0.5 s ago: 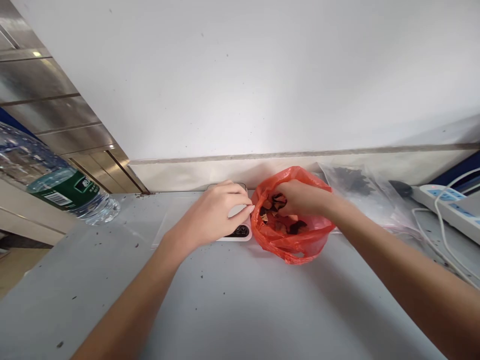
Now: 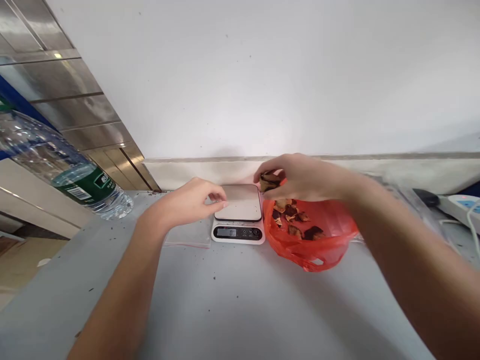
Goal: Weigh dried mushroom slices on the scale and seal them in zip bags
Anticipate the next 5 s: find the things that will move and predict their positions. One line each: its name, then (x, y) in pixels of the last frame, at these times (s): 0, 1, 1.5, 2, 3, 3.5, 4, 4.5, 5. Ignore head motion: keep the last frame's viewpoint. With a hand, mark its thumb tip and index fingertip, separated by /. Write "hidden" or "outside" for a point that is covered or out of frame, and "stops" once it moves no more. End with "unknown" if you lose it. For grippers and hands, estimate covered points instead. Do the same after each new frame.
bunch of dried mushroom slices: (271, 181) (239, 199) (241, 201) (241, 201) (241, 201) (241, 201) (235, 199) stops
tan and black mushroom slice: hidden hidden hidden hidden hidden hidden hidden (242, 194) (253, 183)
left hand: (227, 203)/(222, 212) (216, 215)/(215, 204) (227, 217)/(232, 214) (235, 222)/(242, 218) (213, 208)/(212, 203) (200, 234)/(196, 225) (207, 223)/(202, 218) (229, 205)/(225, 213) (218, 197)/(222, 203)
right hand: (274, 196)/(261, 194) (237, 208)/(225, 187) (319, 226)/(313, 222) (318, 231)/(299, 219) (255, 184)/(251, 184) (277, 195)/(274, 199) (249, 206)/(249, 203) (244, 198)/(249, 197) (251, 182)/(255, 183)

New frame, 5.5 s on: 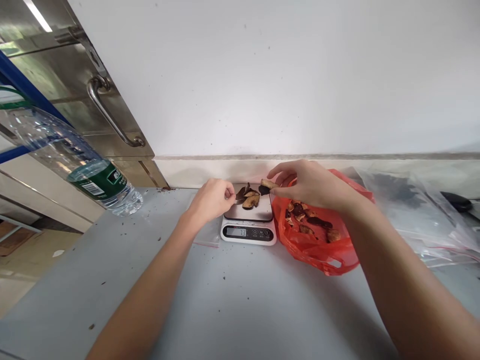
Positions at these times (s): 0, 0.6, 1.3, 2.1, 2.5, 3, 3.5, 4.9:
tan and black mushroom slice: (265, 187) (266, 195) (299, 210) hidden hidden hidden hidden hidden
dark triangular mushroom slice: (240, 195) (233, 199) (234, 200) (251, 187) (290, 183) (288, 187) (284, 189) (249, 197)
small dark mushroom slice: hidden hidden hidden hidden (250, 191) (250, 191) (245, 191) (220, 188)
left hand: (230, 198)/(233, 203) (223, 195)/(224, 205) (227, 200)/(226, 209) (241, 186)/(241, 191) (232, 188)/(232, 192) (232, 189)/(248, 184) (235, 193)/(244, 198) (223, 194)/(218, 179)
right hand: (266, 185)/(267, 188) (272, 194)/(265, 195) (299, 200)/(296, 207) (253, 184)/(251, 181) (296, 177)/(291, 182) (294, 180)/(287, 186) (290, 182)/(284, 189) (259, 196)/(257, 197)

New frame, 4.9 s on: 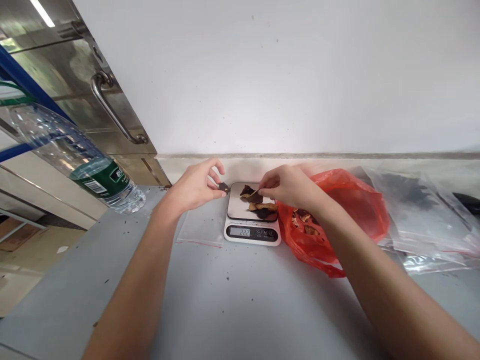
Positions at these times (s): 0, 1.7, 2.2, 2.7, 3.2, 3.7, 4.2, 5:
left hand: (227, 193)/(221, 178) (241, 196)/(236, 192) (245, 198)/(240, 195) (244, 198)/(240, 195) (231, 208)/(229, 204) (198, 248)/(202, 234) (195, 239)/(195, 243) (232, 205)/(216, 211)

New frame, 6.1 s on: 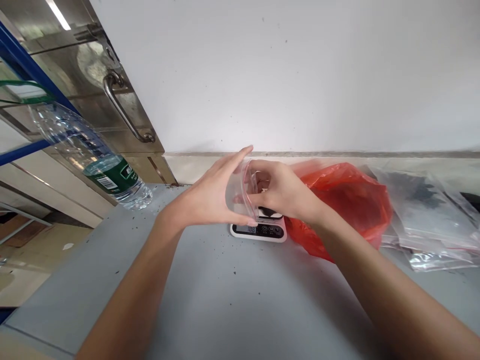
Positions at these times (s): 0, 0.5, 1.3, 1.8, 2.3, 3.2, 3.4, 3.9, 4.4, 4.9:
small clear zip bag: (237, 196) (237, 191) (231, 205) (231, 203) (218, 209) (229, 209) (226, 207) (233, 208) (256, 192) (258, 182)
bunch of dried mushroom slices: (263, 201) (263, 201) (265, 197) (260, 197) (257, 197) (256, 186) (248, 187) (235, 214) (257, 209) (254, 195)
left hand: (261, 223)/(253, 149) (257, 212)/(245, 158) (246, 220)/(242, 187) (258, 208)/(247, 174) (236, 215)/(232, 181) (252, 216)/(246, 186) (254, 205)/(244, 172) (246, 187)/(241, 156) (241, 177)/(230, 181) (242, 162)/(230, 162)
right hand: (240, 201)/(236, 185) (238, 189)/(245, 175) (273, 207)/(274, 201) (248, 192)/(236, 177) (255, 203)/(250, 206) (252, 192)/(252, 198) (246, 195)/(235, 192) (251, 190)/(248, 195) (263, 188)/(280, 192) (277, 179)/(308, 187)

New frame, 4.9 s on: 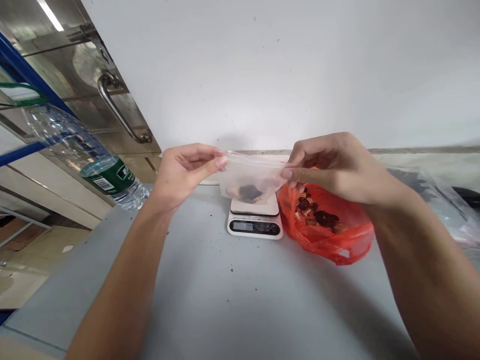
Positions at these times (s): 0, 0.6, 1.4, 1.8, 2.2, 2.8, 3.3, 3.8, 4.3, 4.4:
small clear zip bag: (251, 180) (259, 193) (266, 203) (265, 202) (250, 199) (260, 204) (476, 104) (478, 183) (441, 203) (441, 203)
bunch of dried mushroom slices: (247, 193) (254, 207) (260, 218) (262, 215) (240, 218) (249, 217) (366, 128) hidden hidden hidden
left hand: (236, 160)/(225, 161) (250, 169)/(248, 175) (253, 175)/(259, 183) (250, 175)/(254, 186) (246, 172)/(246, 182) (259, 177)/(268, 186) (284, 156)/(293, 159) (368, 201)/(368, 216) (257, 206)/(247, 218) (252, 211)/(242, 224)
right hand: (270, 177)/(300, 184) (270, 183)/(296, 192) (260, 185)/(282, 193) (260, 183)/(276, 192) (267, 187)/(280, 196) (266, 207)/(279, 209) (449, 117)/(416, 104) (463, 200)/(424, 181) (330, 191)/(339, 212) (326, 199)/(336, 222)

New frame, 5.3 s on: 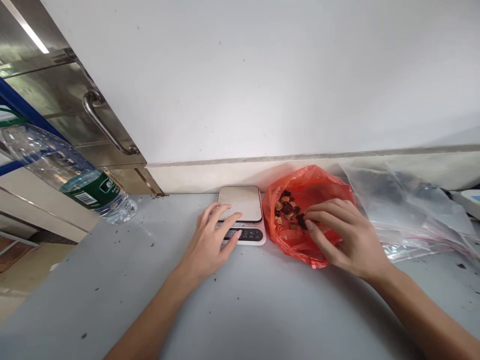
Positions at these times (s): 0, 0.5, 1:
left hand: (236, 229)/(240, 216) (235, 230)/(241, 217) (240, 237)/(247, 224)

